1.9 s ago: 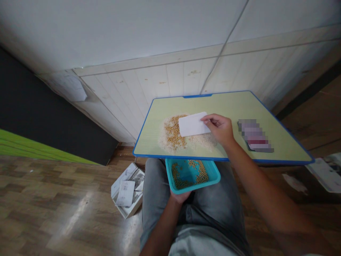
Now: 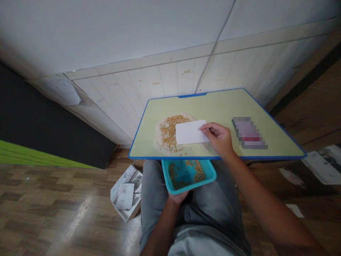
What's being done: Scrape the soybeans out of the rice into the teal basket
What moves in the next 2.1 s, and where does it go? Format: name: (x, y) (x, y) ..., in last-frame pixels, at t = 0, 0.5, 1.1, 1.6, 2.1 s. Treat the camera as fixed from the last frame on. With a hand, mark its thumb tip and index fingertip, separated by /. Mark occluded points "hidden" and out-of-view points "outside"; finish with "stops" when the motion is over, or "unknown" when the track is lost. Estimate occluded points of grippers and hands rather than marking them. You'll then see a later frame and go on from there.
white card: (192, 132) (189, 138) (189, 141) (195, 138) (193, 141)
right hand: (200, 129)/(199, 131) (195, 134)/(196, 135) (195, 134)/(197, 137) (204, 134)/(204, 136) (203, 137)/(202, 138)

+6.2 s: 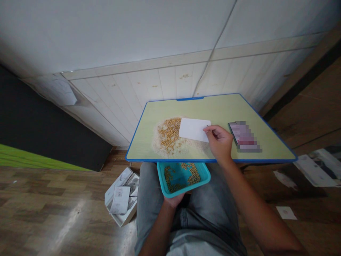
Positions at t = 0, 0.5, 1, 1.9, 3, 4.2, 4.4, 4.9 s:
white card: (194, 129) (196, 118) (191, 110) (187, 118) (182, 119) (192, 112) (192, 113) (187, 118)
left hand: (166, 173)/(175, 164) (167, 173)/(177, 164) (166, 173)/(177, 164) (167, 175)/(177, 166) (168, 175)/(178, 166) (170, 176)/(179, 166) (169, 175)/(182, 167) (168, 174)/(179, 167)
right hand: (205, 129)/(203, 131) (205, 118)/(206, 108) (200, 113)/(200, 102) (195, 118)/(191, 109) (188, 117)/(185, 110) (201, 113)/(201, 103) (201, 114)/(201, 104) (195, 118)/(193, 109)

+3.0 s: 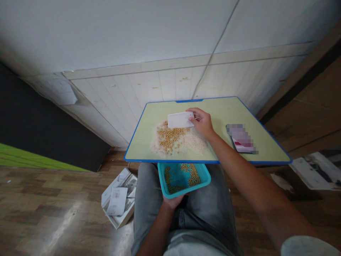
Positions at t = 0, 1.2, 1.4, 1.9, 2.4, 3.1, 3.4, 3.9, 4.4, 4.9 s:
white card: (181, 120) (191, 114) (191, 114) (186, 120) (187, 121) (187, 126) (187, 126) (188, 131) (191, 138) (191, 140)
right hand: (187, 119)/(184, 112) (199, 115)/(200, 105) (200, 116)/(200, 106) (193, 119)/(192, 111) (193, 120)/(192, 112) (193, 122)/(190, 115) (193, 122)/(191, 116) (195, 128)/(194, 121) (199, 134)/(198, 127) (199, 135)/(196, 129)

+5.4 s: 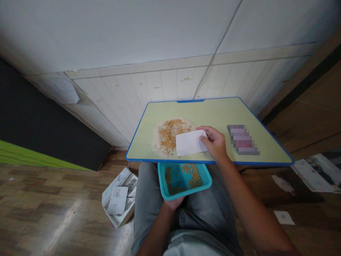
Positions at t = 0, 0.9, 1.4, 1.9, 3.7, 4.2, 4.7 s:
white card: (191, 143) (187, 144) (185, 145) (181, 147) (186, 146) (183, 146) (185, 149)
right hand: (198, 137)/(195, 131) (193, 139)/(191, 133) (192, 139)/(189, 134) (188, 142)/(186, 137) stops

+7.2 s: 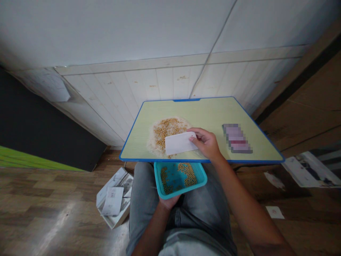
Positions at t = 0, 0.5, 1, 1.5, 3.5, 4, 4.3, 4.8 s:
white card: (181, 144) (180, 146) (180, 147) (180, 147) (186, 143) (188, 141) (189, 141) (189, 145)
right hand: (187, 138)/(185, 132) (187, 140)/(183, 134) (186, 140)/(183, 134) (187, 140)/(184, 135) (191, 137)/(190, 131) (195, 136)/(192, 130) (195, 135)/(193, 129) (197, 135)/(193, 132)

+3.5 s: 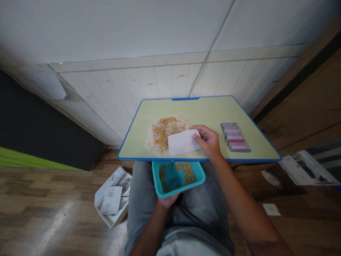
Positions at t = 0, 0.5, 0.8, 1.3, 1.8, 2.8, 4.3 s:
white card: (184, 142) (186, 140) (187, 140) (188, 144) (191, 134) (185, 141) (190, 139)
right hand: (190, 136)/(188, 130) (193, 135)/(191, 129) (194, 134)/(192, 128) (196, 134)/(192, 131) (201, 130)/(197, 125) (193, 133)/(189, 129) (199, 131)/(195, 127)

